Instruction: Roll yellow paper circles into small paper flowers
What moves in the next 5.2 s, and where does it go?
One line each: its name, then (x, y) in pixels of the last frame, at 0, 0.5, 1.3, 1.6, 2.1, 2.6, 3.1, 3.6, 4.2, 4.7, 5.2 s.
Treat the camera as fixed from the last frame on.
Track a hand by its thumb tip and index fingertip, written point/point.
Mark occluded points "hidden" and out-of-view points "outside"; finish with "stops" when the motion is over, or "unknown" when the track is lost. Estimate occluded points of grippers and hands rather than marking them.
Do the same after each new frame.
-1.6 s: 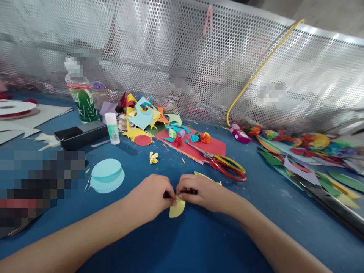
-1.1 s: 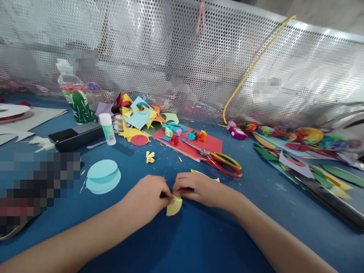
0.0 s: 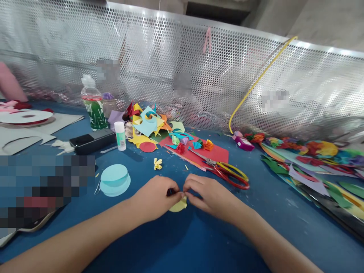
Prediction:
yellow paper circle: (179, 204) (184, 187) (184, 188) (188, 185) (185, 190) (185, 190) (184, 188) (185, 189) (187, 188) (186, 188) (183, 189)
left hand: (183, 192)/(179, 200) (185, 184)/(188, 187) (185, 180)/(190, 184) (187, 186)/(192, 185) (186, 186)/(189, 189) (184, 186)/(188, 188) (183, 178)/(187, 183) (187, 186)/(188, 187) (183, 185)/(185, 191) (185, 183)/(189, 191) (186, 191)/(179, 193)
right hand: (187, 194)/(185, 195) (188, 182)/(185, 183) (189, 182)/(185, 183) (191, 184)/(187, 188) (191, 186)/(186, 189) (191, 187)/(189, 191) (192, 184)/(189, 190) (190, 184)/(188, 190) (191, 182)/(191, 188) (191, 183)/(190, 188) (188, 190)/(185, 196)

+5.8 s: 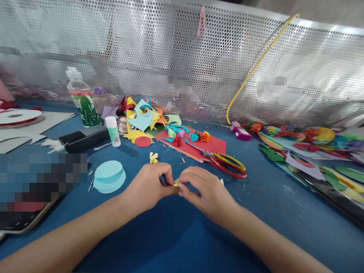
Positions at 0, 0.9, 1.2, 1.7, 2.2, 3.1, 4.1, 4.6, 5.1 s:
yellow paper circle: (177, 184) (182, 170) (181, 169) (183, 169) (180, 170) (182, 173) (183, 175) (182, 176) (184, 180)
left hand: (178, 186)/(169, 187) (179, 174)/(181, 174) (178, 176)/(181, 174) (180, 176)/(184, 176) (177, 176)/(180, 179) (179, 181)/(184, 178) (182, 173)/(180, 170) (178, 171)/(178, 173) (178, 177)/(189, 178)
right hand: (182, 183)/(181, 190) (185, 176)/(183, 180) (186, 175)/(182, 176) (184, 175)/(179, 173) (185, 176)/(179, 178) (187, 177)/(184, 180) (187, 177)/(184, 180) (187, 178)/(180, 180) (188, 180)/(184, 184)

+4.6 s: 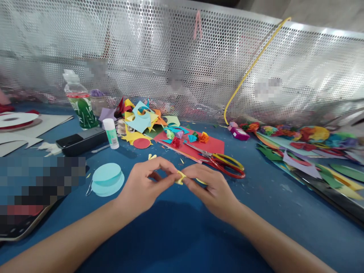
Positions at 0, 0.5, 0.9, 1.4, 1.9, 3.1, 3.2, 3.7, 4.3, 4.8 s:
yellow paper circle: (180, 178) (183, 182) (185, 185) (182, 182) (181, 184) (181, 188) (181, 187) (181, 178) (180, 183) (177, 173)
left hand: (177, 173)/(176, 175) (176, 179)/(187, 180) (179, 182)/(183, 187) (178, 179)/(176, 178) (176, 177)/(181, 182) (175, 179)/(181, 188) (175, 178)/(182, 187) (176, 179)/(183, 179) (179, 180)/(175, 180) (176, 169)/(170, 170)
right hand: (185, 180)/(179, 182) (187, 182)/(182, 186) (188, 184)/(182, 189) (185, 184)/(179, 186) (185, 184)/(181, 186) (182, 186)/(177, 191) (183, 184)/(177, 189) (183, 177)/(181, 182) (183, 180)/(177, 186) (189, 187)/(178, 169)

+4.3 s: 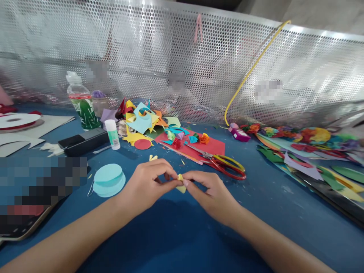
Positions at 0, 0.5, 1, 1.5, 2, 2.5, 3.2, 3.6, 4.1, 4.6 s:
yellow paper circle: (181, 184) (178, 173) (180, 187) (166, 204) (166, 206) (169, 206) (169, 208) (169, 206) (172, 200) (173, 184)
left hand: (181, 181)/(177, 181) (177, 170)/(171, 171) (180, 178)/(179, 182) (170, 193)/(171, 200) (163, 198)/(167, 201) (166, 199)/(167, 202) (163, 202)/(166, 208) (162, 202)/(164, 210) (175, 191)/(172, 196) (179, 179)/(180, 182)
right hand: (184, 181)/(179, 187) (191, 187)/(179, 170) (181, 180)/(183, 191) (179, 198)/(177, 202) (180, 199)/(176, 201) (177, 198)/(173, 197) (179, 199)/(173, 202) (184, 196)/(180, 200) (182, 190)/(180, 192) (183, 177)/(179, 180)

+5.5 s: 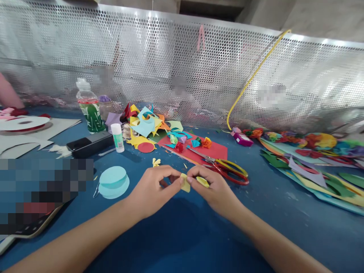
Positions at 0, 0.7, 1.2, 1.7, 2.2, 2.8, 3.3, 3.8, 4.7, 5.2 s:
left hand: (183, 179)/(186, 183) (185, 181)/(188, 184) (185, 185)/(182, 188) (185, 183)/(179, 186) (184, 182)/(183, 185) (181, 183)/(182, 188) (180, 187)/(179, 191) (176, 177)/(182, 175) (178, 184)/(183, 185) (183, 184)/(183, 189)
right hand: (189, 177)/(188, 183) (190, 178)/(189, 184) (187, 183)/(186, 190) (190, 182)/(188, 184) (190, 177)/(191, 183) (187, 183)/(184, 183) (187, 185)/(184, 187) (188, 182)/(183, 178) (189, 187)/(183, 189) (187, 187)/(186, 180)

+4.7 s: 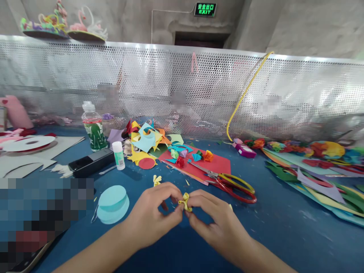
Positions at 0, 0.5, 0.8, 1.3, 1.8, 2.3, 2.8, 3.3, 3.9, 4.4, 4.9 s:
yellow paper circle: (185, 202) (186, 206) (188, 203) (191, 209) (189, 221) (191, 204) (183, 209) (149, 186) stops
yellow paper circle: (209, 205) (209, 205) (209, 205) (209, 205) (209, 205) (209, 205) (209, 205) (209, 205) (196, 200) (185, 194) (187, 198)
left hand: (180, 206)/(185, 207) (184, 207)/(185, 212) (182, 208)/(190, 210) (189, 211)/(189, 214) (192, 230)/(184, 219) (184, 208)/(191, 207) (186, 215)/(180, 213) (161, 173)/(156, 159) (186, 206)/(185, 191) (188, 198)/(185, 198) (187, 198)/(189, 207)
right hand: (192, 210)/(185, 212) (190, 209)/(188, 201) (194, 204)/(189, 202) (197, 208)/(188, 209) (192, 218)/(191, 222) (194, 206)/(195, 209) (186, 209)/(186, 222) (197, 189)/(197, 185) (194, 190)/(191, 187) (189, 199)/(186, 196) (188, 196)/(191, 203)

